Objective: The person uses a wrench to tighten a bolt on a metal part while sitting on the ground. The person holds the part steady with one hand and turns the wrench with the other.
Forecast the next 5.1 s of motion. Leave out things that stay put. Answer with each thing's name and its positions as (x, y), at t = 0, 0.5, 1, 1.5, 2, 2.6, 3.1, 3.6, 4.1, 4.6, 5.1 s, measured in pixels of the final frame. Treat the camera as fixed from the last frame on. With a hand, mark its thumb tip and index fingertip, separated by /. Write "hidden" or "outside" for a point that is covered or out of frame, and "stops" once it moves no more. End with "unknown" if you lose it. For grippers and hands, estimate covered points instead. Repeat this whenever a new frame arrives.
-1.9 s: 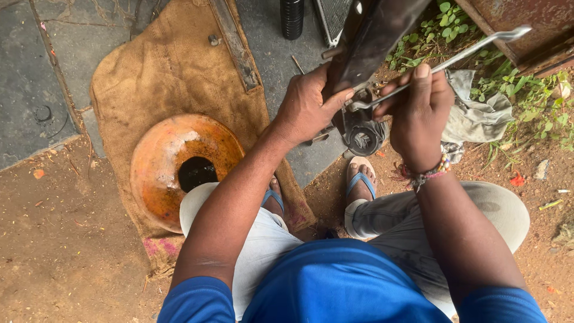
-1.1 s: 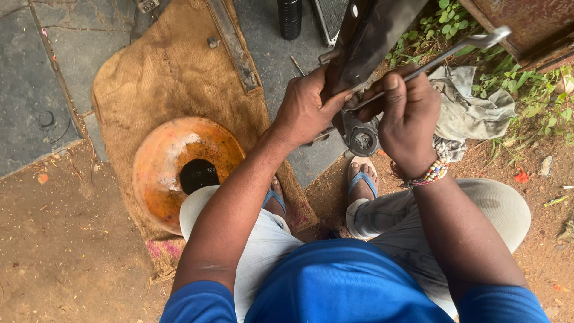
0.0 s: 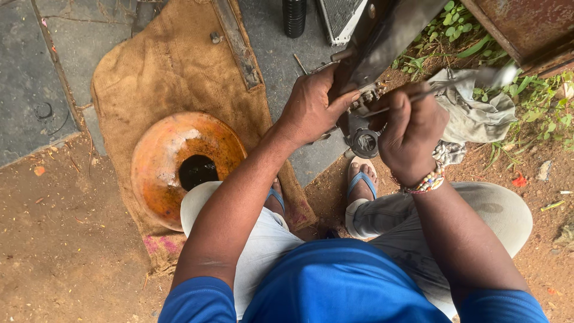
silver ring wrench: (432, 91) (415, 76) (410, 82) (420, 73) (441, 71) (431, 70) (428, 72) (419, 79) (439, 81) (424, 75) (444, 75)
long black metal part with ring bracket: (377, 49) (362, 49) (362, 50) (363, 48) (369, 48) (361, 46) (361, 47) (373, 49) (370, 49) (362, 47) (371, 49)
right hand: (399, 92)/(390, 99) (417, 71)/(400, 81) (384, 86)/(379, 95) (418, 67)/(402, 78) (411, 78)/(396, 89) (413, 69)/(396, 78) (422, 69)/(403, 80) (392, 85)/(384, 93) (411, 85)/(399, 93) (417, 69)/(400, 79) (416, 79)/(401, 88)

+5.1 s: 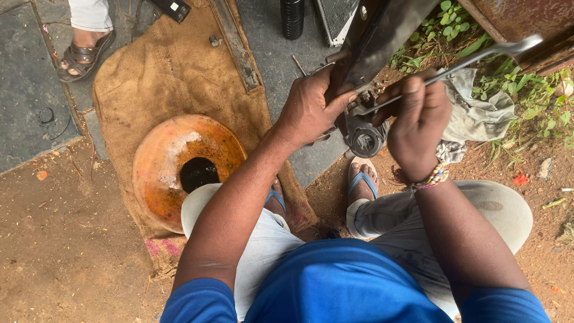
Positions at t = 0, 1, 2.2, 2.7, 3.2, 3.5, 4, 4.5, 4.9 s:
silver ring wrench: (442, 74) (437, 70) (448, 75) (412, 83) (443, 71) (418, 76) (428, 68) (417, 75) (430, 67)
long black metal part with ring bracket: (370, 49) (363, 48) (363, 48) (359, 46) (361, 47) (359, 48) stops
right hand: (415, 78)/(400, 87) (411, 74)/(396, 83) (417, 77)/(400, 87) (415, 74)/(397, 83) (416, 75)/(399, 85) (418, 68)/(401, 79) (397, 75)/(387, 84) (418, 68)/(400, 80) (400, 71)/(389, 82)

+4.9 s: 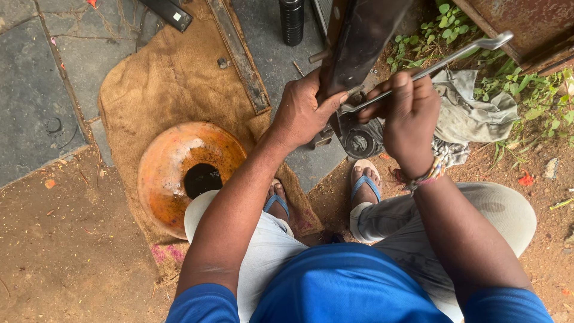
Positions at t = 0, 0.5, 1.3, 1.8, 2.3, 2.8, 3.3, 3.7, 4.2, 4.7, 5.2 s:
silver ring wrench: (426, 72) (426, 76) (418, 78) (402, 93) (405, 80) (395, 84) (417, 77) (426, 73) (434, 73) (416, 80) (349, 118)
right hand: (397, 77)/(386, 87) (417, 73)/(400, 83) (407, 75)/(393, 84) (368, 101)/(368, 104) (408, 75)/(392, 85) (373, 93)/(373, 101) (413, 74)/(397, 85) (399, 77)/(388, 87) (415, 76)/(399, 86) (413, 77)/(398, 86) (351, 114)/(354, 115)

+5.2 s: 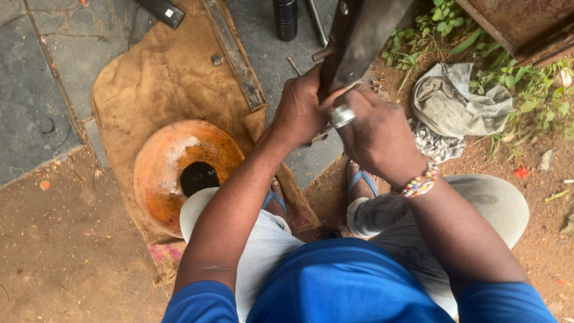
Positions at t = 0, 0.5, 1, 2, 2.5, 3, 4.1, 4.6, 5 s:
silver ring wrench: (343, 114) (397, 104) (423, 69) (429, 69) (425, 73) (450, 66) (376, 103) (405, 80) (388, 94)
long black metal part with ring bracket: (356, 48) (370, 54) (359, 52) (366, 50) (357, 51) (365, 50) (366, 47) (352, 47) (362, 49)
left hand: (345, 90)/(339, 81) (355, 99)/(351, 73) (347, 95)/(343, 66) (349, 96)/(346, 66) (344, 94)/(339, 79) (348, 97)/(345, 69) (349, 96)/(345, 66) (343, 90)/(336, 76) (345, 93)/(341, 80)
right hand: (346, 109)/(349, 111) (367, 106)/(363, 115) (418, 66)/(401, 79) (419, 68)/(402, 80) (401, 74)/(388, 85) (417, 73)/(405, 83) (356, 106)/(361, 109) (409, 73)/(392, 83) (367, 103)/(369, 104)

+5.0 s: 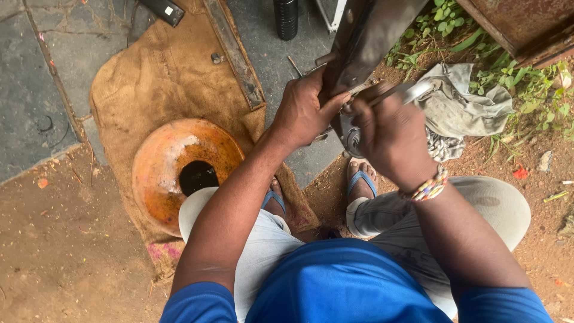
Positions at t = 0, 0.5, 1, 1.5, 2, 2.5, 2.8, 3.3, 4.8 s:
silver ring wrench: (389, 95) (420, 108) (400, 83) (349, 123) (425, 70) (413, 76) (328, 120) (407, 79) (416, 72)
long black metal part with ring bracket: (363, 49) (370, 50) (351, 47) (376, 50) (356, 49) (356, 49) (363, 47) (352, 45) (353, 47)
left hand: (346, 94)/(342, 80) (352, 95)/(347, 77) (342, 90)/(335, 78) (354, 103)/(353, 71) (344, 91)/(339, 78) (343, 92)/(337, 78) (350, 95)/(342, 61) (342, 89)/(335, 76) (343, 91)/(338, 77)
right hand: (368, 104)/(370, 105) (392, 100)/(383, 103) (404, 74)/(388, 84) (346, 121)/(344, 115) (418, 67)/(400, 79) (408, 69)/(393, 80) (351, 112)/(352, 114) (409, 71)/(392, 83) (407, 67)/(394, 77)

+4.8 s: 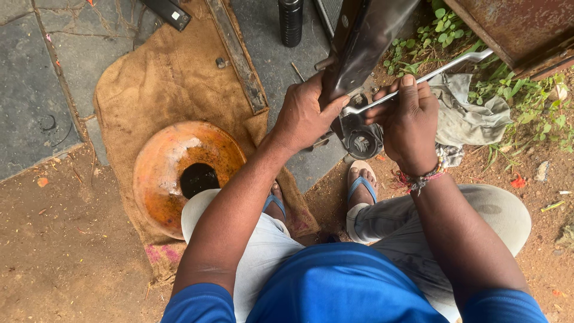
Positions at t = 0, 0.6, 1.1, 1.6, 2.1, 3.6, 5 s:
silver ring wrench: (419, 81) (332, 139) (428, 74) hidden hidden (433, 106) (376, 97)
long black metal part with ring bracket: (358, 56) (351, 50) (368, 56) (400, 113) (357, 96) (374, 74) (385, 29)
left hand: (348, 97)/(342, 84) (346, 96)/(336, 87) (352, 106)/(349, 75) (405, 102)/(401, 74) (374, 105)/(363, 76) (359, 142)/(340, 91) (356, 132)/(341, 91)
right hand: (410, 76)/(397, 85) (343, 120)/(344, 117) (410, 79)/(396, 91) (408, 114)/(396, 128) (351, 110)/(347, 122) (418, 109)/(395, 119) (359, 113)/(357, 119)

